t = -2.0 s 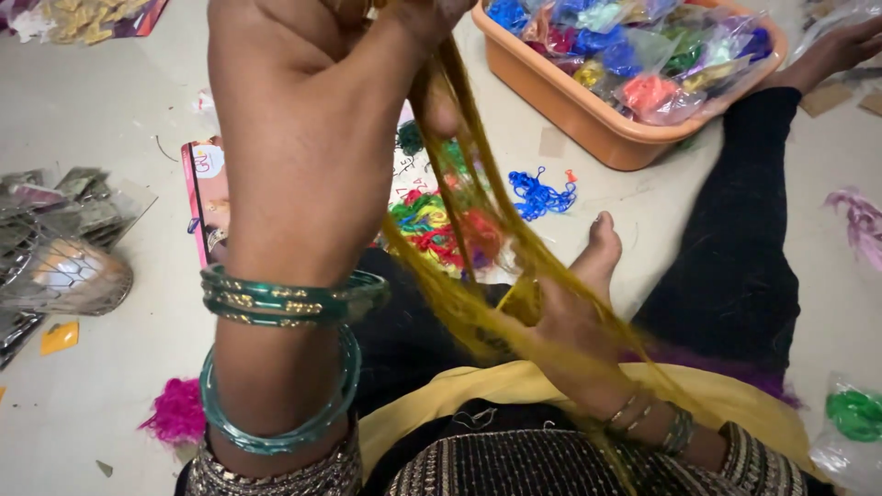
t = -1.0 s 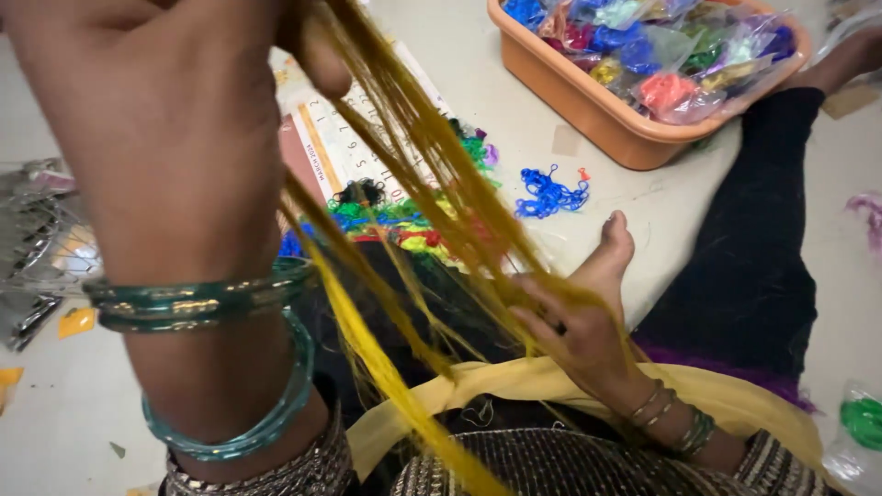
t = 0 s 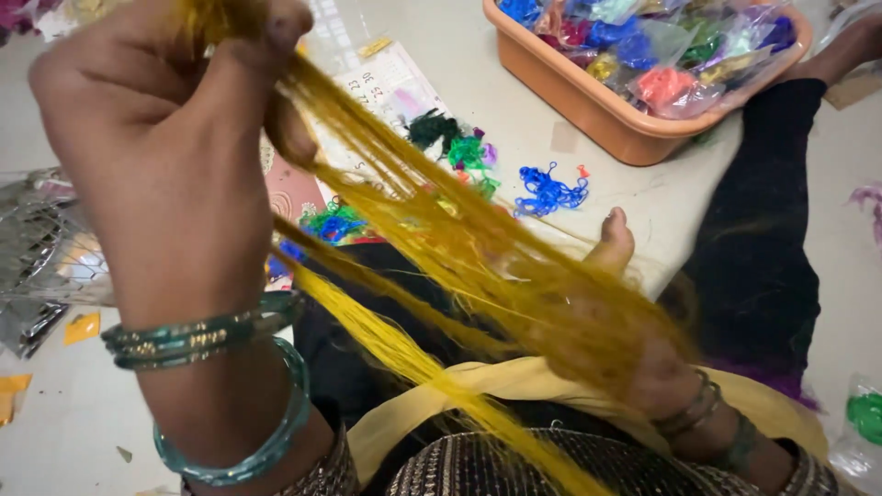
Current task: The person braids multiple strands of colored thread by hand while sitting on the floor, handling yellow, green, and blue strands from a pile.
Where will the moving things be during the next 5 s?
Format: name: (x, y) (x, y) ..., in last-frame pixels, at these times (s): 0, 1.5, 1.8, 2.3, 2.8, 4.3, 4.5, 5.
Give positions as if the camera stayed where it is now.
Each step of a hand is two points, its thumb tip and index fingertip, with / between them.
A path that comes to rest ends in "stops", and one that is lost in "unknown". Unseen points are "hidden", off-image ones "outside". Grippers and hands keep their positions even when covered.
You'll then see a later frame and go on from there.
yellow thread bundle: (462, 241) (401, 246) (369, 275) (353, 252) (375, 245) (431, 277) (427, 266) (421, 278)
left hand: outside (135, 70)/(157, 85) (120, 92)/(141, 85) (197, 58)/(216, 60) (147, 114)/(163, 115) (290, 137)/(304, 133) (274, 139)/(289, 141) (275, 173)/(287, 173)
right hand: (611, 225)/(539, 244) (512, 287)/(499, 283) (574, 270)/(561, 266) (412, 301)/(402, 282) (548, 244)/(518, 261) (594, 244)/(589, 209) (609, 249)/(584, 232) (638, 234)/(620, 228)

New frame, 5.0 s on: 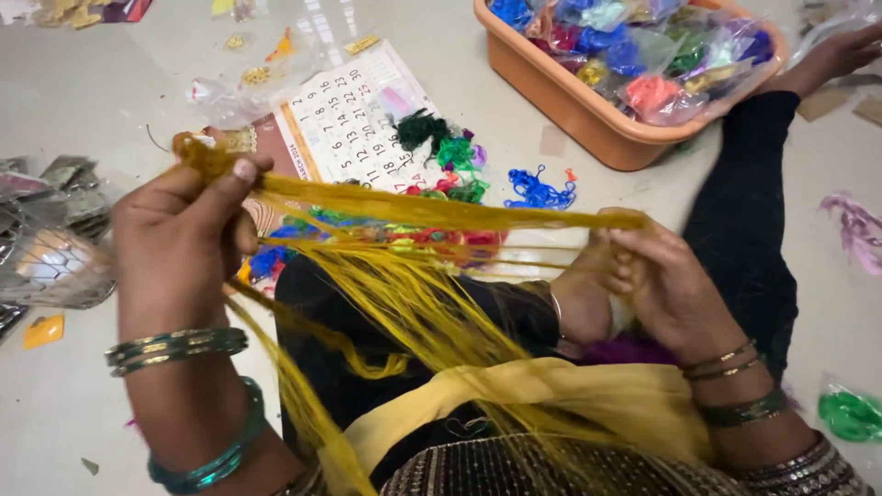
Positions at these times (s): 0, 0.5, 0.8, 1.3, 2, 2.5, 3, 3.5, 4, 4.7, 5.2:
yellow thread bundle: (407, 276) (361, 269) (344, 258) (334, 286) (341, 294) (341, 288) (338, 316) (344, 326) (341, 329) (313, 343) (430, 292)
left hand: (252, 164)/(265, 164) (152, 145)/(176, 157) (151, 139)/(177, 163) (114, 131)/(130, 161) (164, 136)/(188, 157) (163, 162)/(169, 186) (200, 210)/(205, 165) (197, 190)/(199, 173) (134, 181)/(146, 177) (69, 162)/(102, 172) (389, 140)/(402, 140)
right hand: (623, 232)/(606, 225) (591, 264)/(572, 258) (591, 241)/(577, 238) (567, 283)/(552, 266) (580, 255)/(571, 258) (533, 288)/(537, 223) (537, 276)/(567, 229) (536, 292)/(567, 226) (523, 309)/(554, 222) (597, 255)/(596, 266) (688, 158)/(672, 110)

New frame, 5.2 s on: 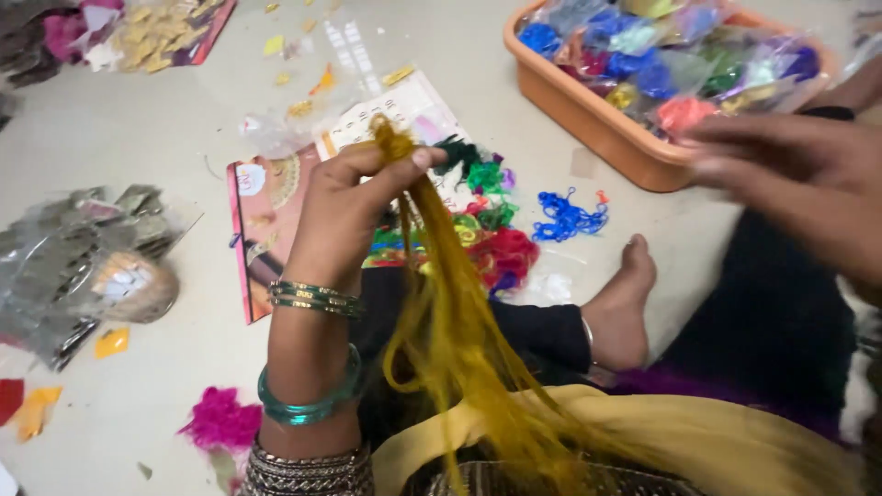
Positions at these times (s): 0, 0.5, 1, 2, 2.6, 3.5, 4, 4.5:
yellow thread bundle: (455, 303) (468, 216) (458, 286) (458, 298) (486, 195) (535, 254) (497, 279) (547, 243)
left hand: (416, 161)/(428, 161) (327, 163)/(352, 162) (442, 194)/(436, 219) (413, 208)/(436, 205) (509, 215)/(526, 218) (537, 153)/(562, 143) (492, 176)/(506, 163) (592, 256)/(599, 211)
right hand: (708, 172)/(690, 125) (588, 293)/(549, 263) (651, 198)/(625, 150) (720, 144)/(701, 127) (465, 127)/(459, 109) (550, 62)/(544, 62) (825, 191)/(739, 217) (627, 158)/(506, 204)

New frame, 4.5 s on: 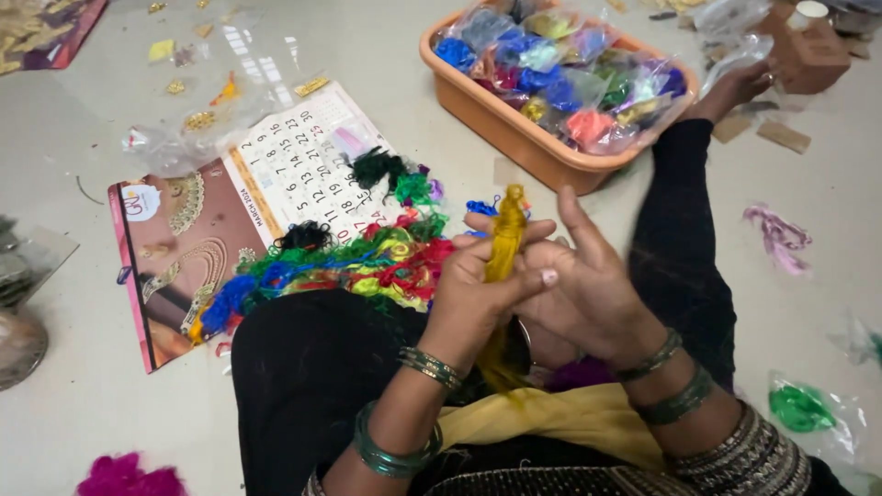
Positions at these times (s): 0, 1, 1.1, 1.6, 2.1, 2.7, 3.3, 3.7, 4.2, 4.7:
yellow thread bundle: (503, 262) (486, 273) (445, 308) (431, 320) (453, 324) (473, 259) (413, 200) (434, 223) (438, 148) (499, 201)
left hand: (547, 272)/(548, 230) (511, 268)/(505, 259) (459, 228)/(458, 217) (427, 214)/(409, 182) (442, 234)/(455, 202) (444, 293)/(420, 216) (427, 225)/(429, 226) (406, 217)/(373, 114) (432, 237)/(427, 224) (316, 208)/(259, 153)
right hand: (573, 182)/(462, 226) (476, 280)/(479, 230) (486, 308)/(481, 282) outside (593, 238)/(565, 211) (474, 157)/(459, 138) (416, 89)/(414, 63) (405, 131)/(415, 117) (442, 50)/(453, 30) (443, 84)/(443, 66)

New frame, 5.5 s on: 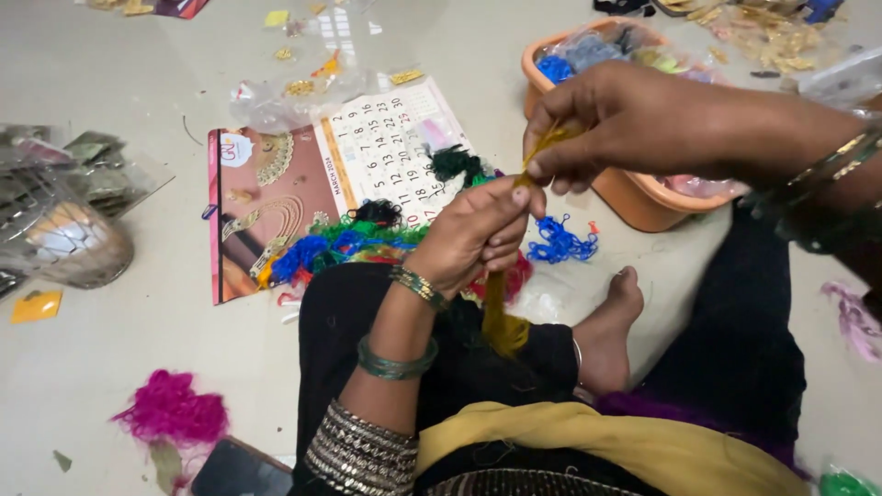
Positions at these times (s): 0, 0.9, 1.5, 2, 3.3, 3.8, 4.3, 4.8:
yellow thread bundle: (499, 269) (523, 289) (522, 226) (530, 210) (477, 254) (472, 250) (510, 243) (515, 237)
left hand: (521, 193)/(538, 218) (557, 274)/(557, 264) (497, 244)/(497, 270) (493, 254)/(477, 197) (478, 211)/(513, 247) (467, 208)/(495, 236) (510, 251)/(519, 259) (531, 247)/(536, 240)
right hand: (540, 162)/(535, 171) (535, 254)/(522, 242) (616, 159)/(597, 148) (566, 120)/(559, 100) (523, 218)/(514, 210) (516, 255)/(503, 245) (533, 272)/(532, 268) (532, 253)/(545, 230)

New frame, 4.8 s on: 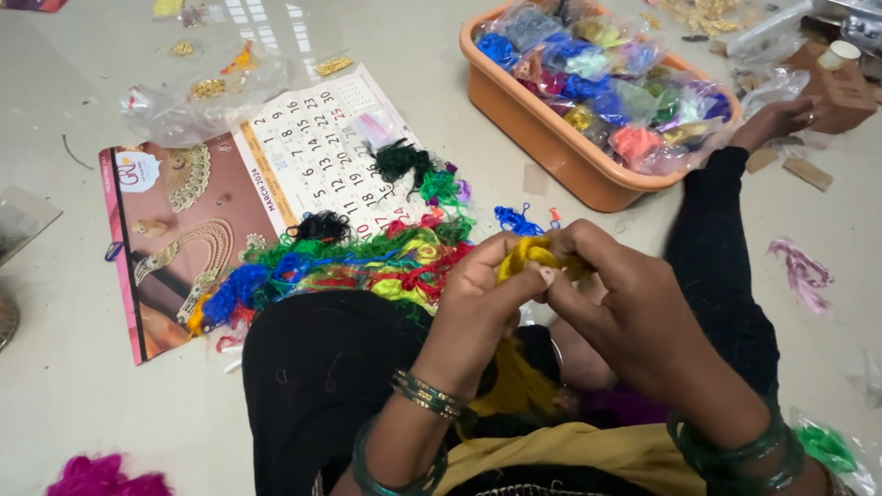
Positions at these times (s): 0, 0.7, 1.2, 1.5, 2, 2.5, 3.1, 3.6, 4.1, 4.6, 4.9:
yellow thread bundle: (524, 262) (518, 254) (545, 257) (552, 249) (531, 247) (546, 258) (550, 262) (542, 253) (552, 247) (533, 252) (530, 227)
left hand: (544, 272)/(546, 263) (534, 262)/(537, 226) (539, 257)/(544, 245) (543, 259)/(542, 238) (552, 261)/(526, 217) (538, 253)/(550, 241) (528, 248)/(545, 225) (519, 243)/(516, 201) (533, 274)/(552, 268) (555, 268)/(538, 193) (511, 252)/(522, 245)
right hand: (547, 279)/(556, 251) (569, 265)/(569, 242) (585, 247)/(576, 230) (584, 245)/(575, 226) (589, 248)/(575, 232) (585, 258)/(569, 241) (562, 278)/(555, 248) (572, 264)/(563, 218) (654, 187)/(645, 156) (584, 193)/(565, 163) (647, 101)/(627, 72)

